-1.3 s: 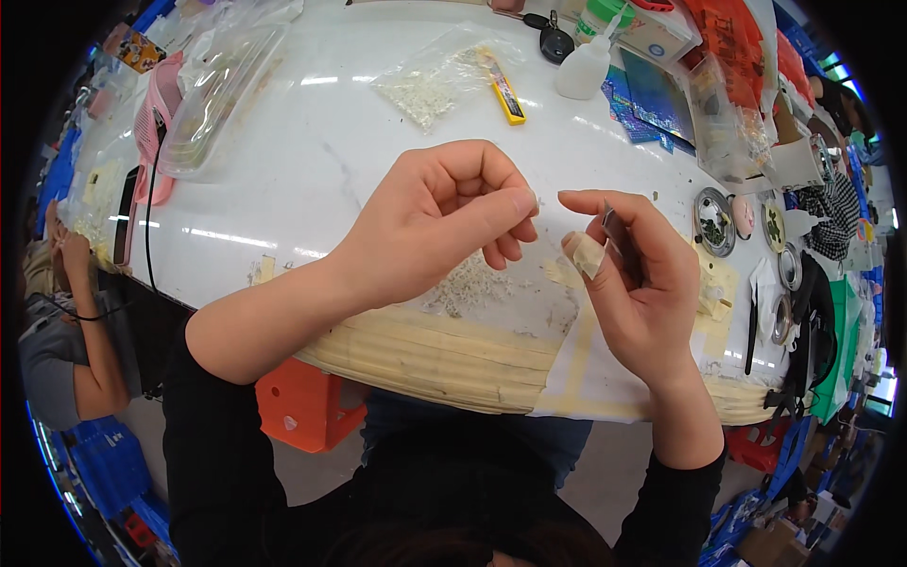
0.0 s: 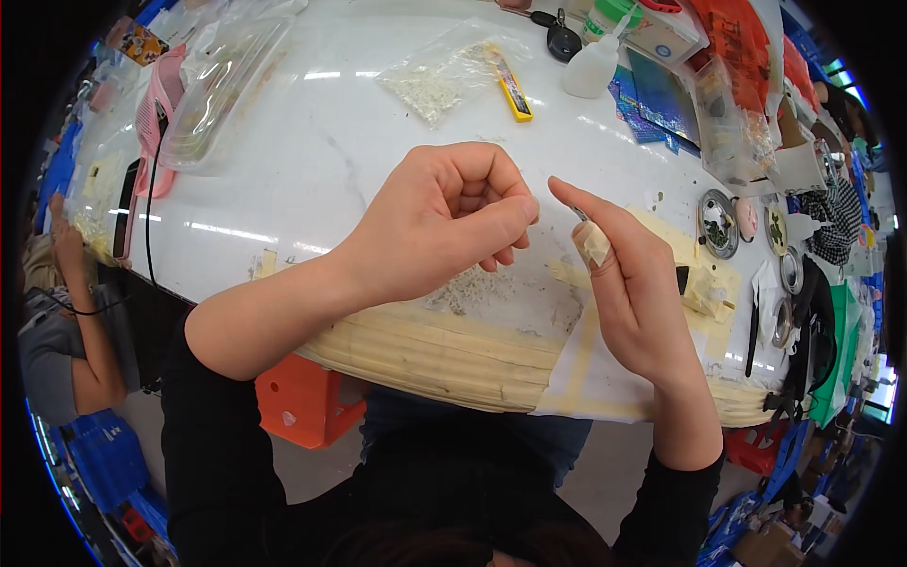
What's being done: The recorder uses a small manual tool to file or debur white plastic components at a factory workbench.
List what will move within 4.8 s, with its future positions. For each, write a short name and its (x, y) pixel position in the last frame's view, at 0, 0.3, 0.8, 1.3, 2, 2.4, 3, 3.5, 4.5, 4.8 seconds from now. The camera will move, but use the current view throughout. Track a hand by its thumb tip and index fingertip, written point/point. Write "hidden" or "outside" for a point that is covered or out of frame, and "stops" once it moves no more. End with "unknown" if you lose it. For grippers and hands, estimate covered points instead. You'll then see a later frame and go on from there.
small metal blade tool: (582, 217) (585, 213) (585, 243) (582, 243) (580, 240) (580, 241) (578, 240) (598, 231) (593, 227) (591, 228)
tiny white plastic component: (537, 207) (543, 214) (554, 243) (557, 243) (558, 242) (556, 242) (555, 243) (540, 210) hidden hidden
left hand: (530, 204)/(521, 221) (530, 221)/(522, 225) (527, 237)/(542, 231) (526, 239)/(544, 232) (526, 236)/(550, 227) (520, 235)/(548, 228) (522, 238)/(547, 228) (535, 201)/(526, 218) (509, 246)/(500, 234) (505, 242)/(499, 231)
right hand: (590, 241)/(565, 193) (583, 231)/(576, 224) (568, 245)/(601, 250) (572, 247)/(600, 250) (565, 244)/(594, 247) (569, 244)/(593, 245) (575, 245)/(593, 244) (579, 234)/(604, 234) stops

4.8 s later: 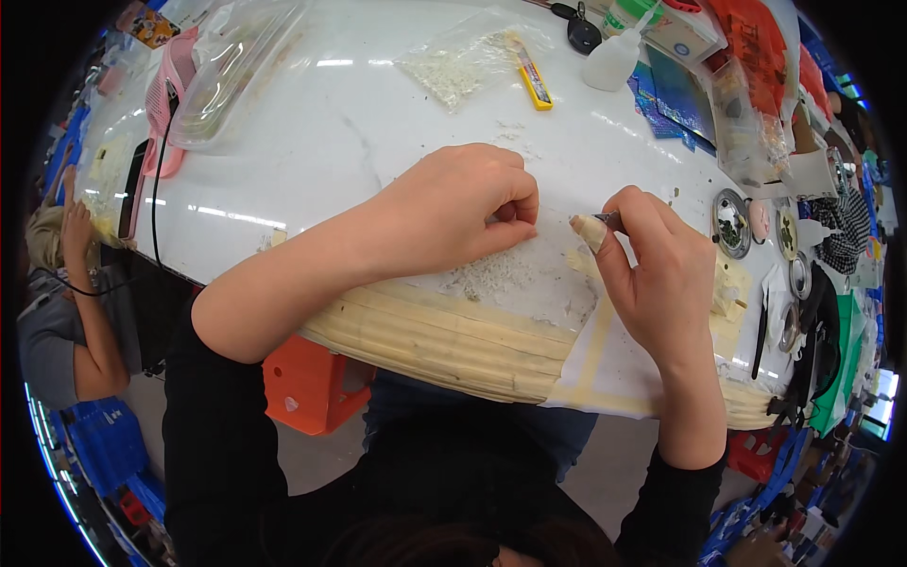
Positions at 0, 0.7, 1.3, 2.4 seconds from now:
small metal blade tool: (609, 220) (645, 242) (639, 255) (628, 261)
left hand: (522, 229)/(516, 219) (569, 197)/(565, 220) (570, 206)/(569, 223) (559, 229)/(564, 219)
right hand: (594, 229)/(619, 225) (602, 237)/(601, 203) (604, 246)/(597, 216) (602, 239)/(599, 217)

